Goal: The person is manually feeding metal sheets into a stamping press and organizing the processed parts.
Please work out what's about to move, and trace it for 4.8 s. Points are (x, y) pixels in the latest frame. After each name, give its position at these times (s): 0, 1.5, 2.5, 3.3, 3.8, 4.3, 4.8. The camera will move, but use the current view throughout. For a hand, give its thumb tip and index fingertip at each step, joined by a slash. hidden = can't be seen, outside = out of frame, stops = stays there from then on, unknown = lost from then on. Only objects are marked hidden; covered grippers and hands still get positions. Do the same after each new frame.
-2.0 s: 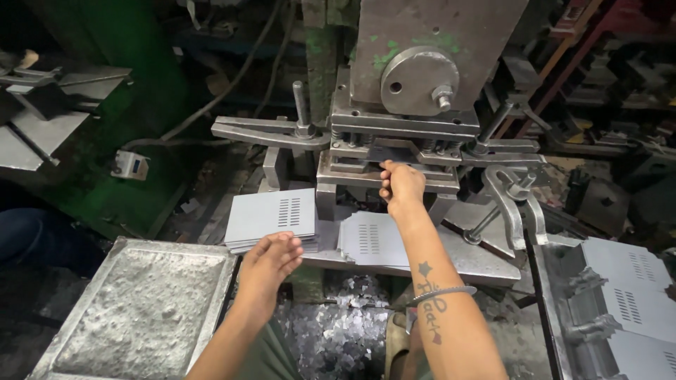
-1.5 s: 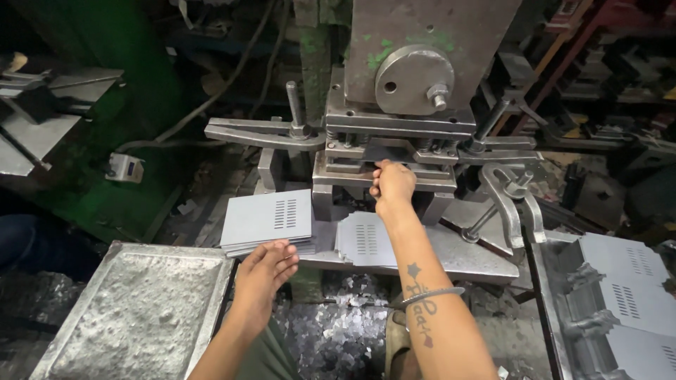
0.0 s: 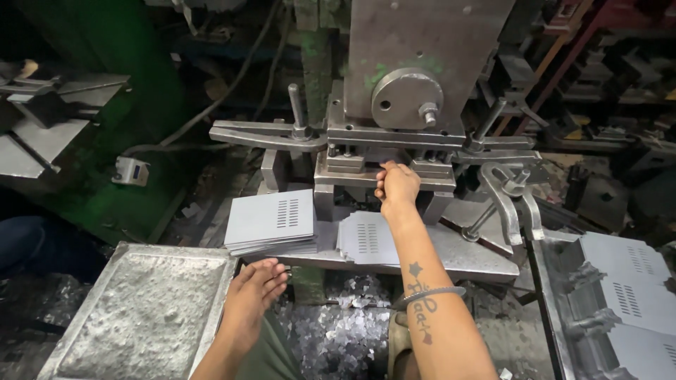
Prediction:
gray slotted metal sheet: (389, 158) (377, 241) stops
gray slotted metal sheet: (270, 217) (270, 223) (259, 231) (251, 238) (249, 238) (256, 237) (254, 234)
left hand: (267, 268)/(275, 263) (235, 250)/(244, 259) (223, 260)/(234, 268) (218, 269)/(231, 278) (217, 271)/(230, 274) (222, 269)/(236, 274) (219, 273)/(227, 274)
right hand: (390, 164)/(383, 165) (382, 282)/(374, 293) (409, 333)/(409, 335) (418, 315)/(425, 323) (418, 313)/(426, 320) (420, 318)/(428, 325) (421, 317)/(427, 326)

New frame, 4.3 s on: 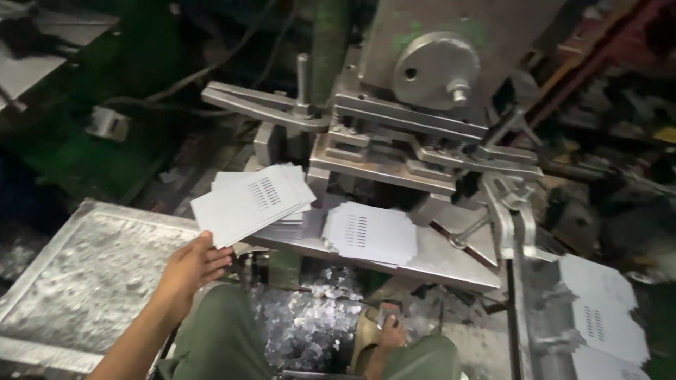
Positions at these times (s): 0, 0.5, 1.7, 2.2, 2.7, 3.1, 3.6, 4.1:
gray slotted metal sheet: (246, 206) (244, 202) (255, 199) (251, 200) (246, 200) (228, 197) (394, 169) (398, 163)
left hand: (205, 234)/(219, 241) (201, 237)/(209, 240) (209, 229)/(215, 232) (208, 226)/(213, 232) (204, 229)/(213, 234) (176, 225)/(185, 223) (343, 174)/(353, 180) (356, 172)/(361, 179)

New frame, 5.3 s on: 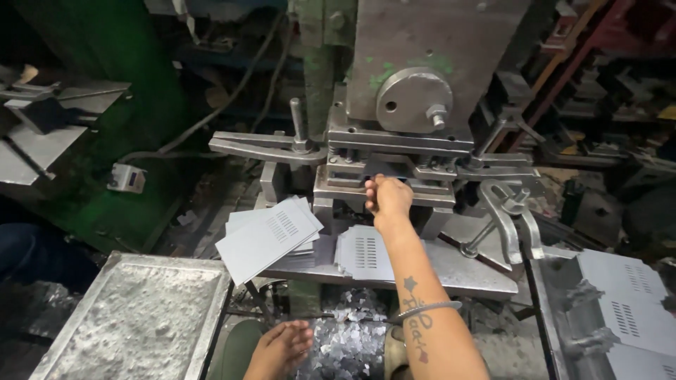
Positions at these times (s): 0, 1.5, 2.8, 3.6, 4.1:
gray slotted metal sheet: (387, 171) (382, 170) (387, 237) (385, 171) (380, 168)
left hand: (292, 327)/(303, 326) (274, 335)/(285, 336) (333, 238)/(339, 243) (306, 312)/(318, 313) (294, 327)/(302, 325)
right hand: (380, 177)/(376, 177) (383, 177)/(377, 178) (415, 272)/(409, 267) (375, 178)/(369, 180) (381, 178)/(377, 178)

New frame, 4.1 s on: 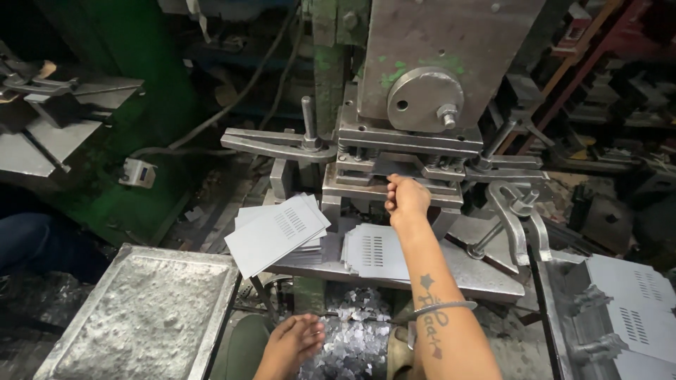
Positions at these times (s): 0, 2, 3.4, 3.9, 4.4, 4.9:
gray slotted metal sheet: (397, 168) (393, 263) stops
gray slotted metal sheet: (275, 236) (271, 236) (264, 246) (264, 247) (253, 250) (251, 241)
left hand: (304, 321)/(312, 320) (222, 272)/(238, 277) (226, 277)/(237, 280) (224, 286)/(232, 283) (213, 291)/(220, 286) (211, 277)/(221, 276)
right hand: (397, 177)/(393, 177) (385, 352)/(384, 351) unknown

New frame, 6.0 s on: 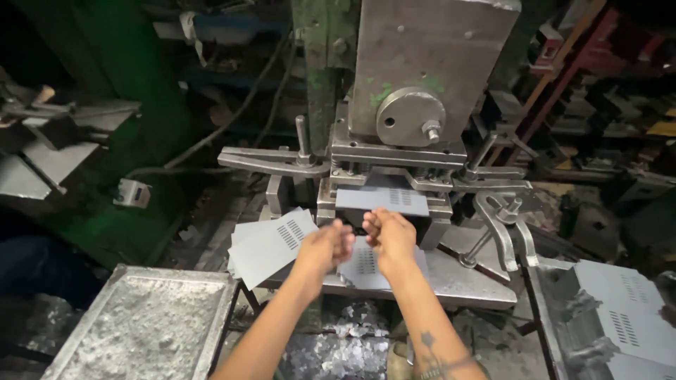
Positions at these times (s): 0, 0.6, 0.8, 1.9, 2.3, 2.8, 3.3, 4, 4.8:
gray slotted metal sheet: (381, 201) (399, 181) (394, 181) (383, 224) (372, 344) (385, 204) (390, 181) (390, 179) (390, 226)
left hand: (338, 224)/(350, 233) (282, 358)/(290, 358) (273, 358)/(283, 355) (273, 344)/(284, 339) (328, 307)/(335, 307) (330, 208)/(336, 211) (290, 328)/(299, 326) (224, 302)/(255, 301) (210, 286)/(223, 284)
right hand: (381, 211)/(376, 212) (378, 189)/(374, 189) (382, 189)/(378, 189) (400, 238)/(395, 249) (400, 327)/(394, 333) (376, 219)/(370, 218) (380, 189)/(375, 189) (387, 189)/(382, 189) (389, 249)/(384, 249)

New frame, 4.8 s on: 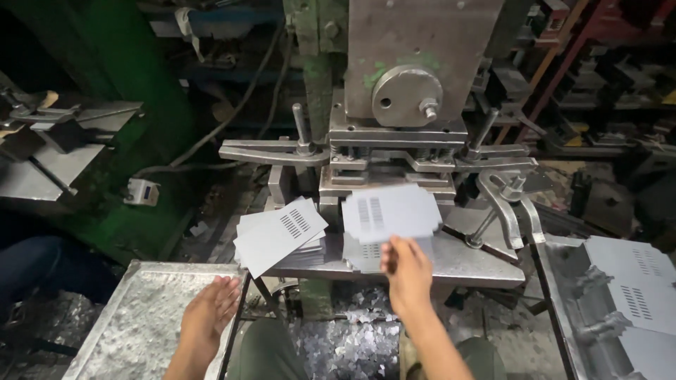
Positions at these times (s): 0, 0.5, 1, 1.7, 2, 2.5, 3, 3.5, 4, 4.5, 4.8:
gray slotted metal sheet: (391, 213) (382, 249) stops
gray slotted metal sheet: (280, 236) (267, 247) (360, 212) (388, 168) (393, 167) (388, 169) (389, 167) (376, 174) (359, 338) (386, 191) (387, 168)
left hand: (218, 281)/(230, 278) (230, 286)/(234, 278) (305, 227)/(317, 226) (325, 254)/(336, 254) (303, 295)/(315, 294) (303, 305)/(315, 305) (292, 320)/(303, 322) (301, 312)/(312, 312) (332, 308)/(337, 318) (348, 193)/(349, 194) (331, 216)/(339, 220)
right hand: (394, 237)/(389, 237) (392, 272)/(384, 284) (375, 268)/(370, 249) (382, 176)/(379, 175) (386, 174)/(380, 176) (388, 176)/(382, 178) (389, 176)/(384, 177) (390, 179)/(387, 180) (400, 345)/(401, 356) (388, 205)/(381, 206) (377, 178)/(375, 177)

